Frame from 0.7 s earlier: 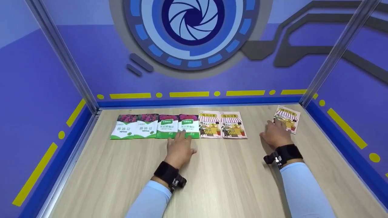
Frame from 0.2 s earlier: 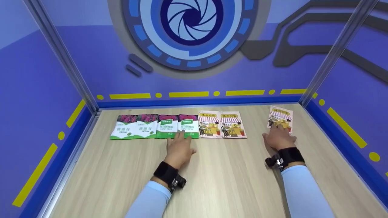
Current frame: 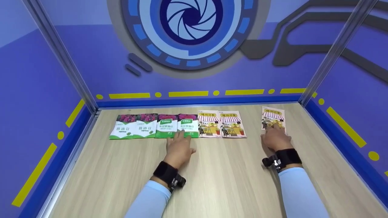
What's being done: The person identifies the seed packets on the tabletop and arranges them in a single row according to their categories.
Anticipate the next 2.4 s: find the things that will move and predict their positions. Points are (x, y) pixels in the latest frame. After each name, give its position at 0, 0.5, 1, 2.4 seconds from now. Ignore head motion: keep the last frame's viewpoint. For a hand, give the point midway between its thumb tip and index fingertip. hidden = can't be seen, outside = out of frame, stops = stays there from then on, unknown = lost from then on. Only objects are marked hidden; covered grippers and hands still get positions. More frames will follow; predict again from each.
pink sunflower seed packet: (273, 120) (259, 122) (254, 122) (253, 123)
right hand: (266, 134) (257, 136) (254, 135) (253, 137)

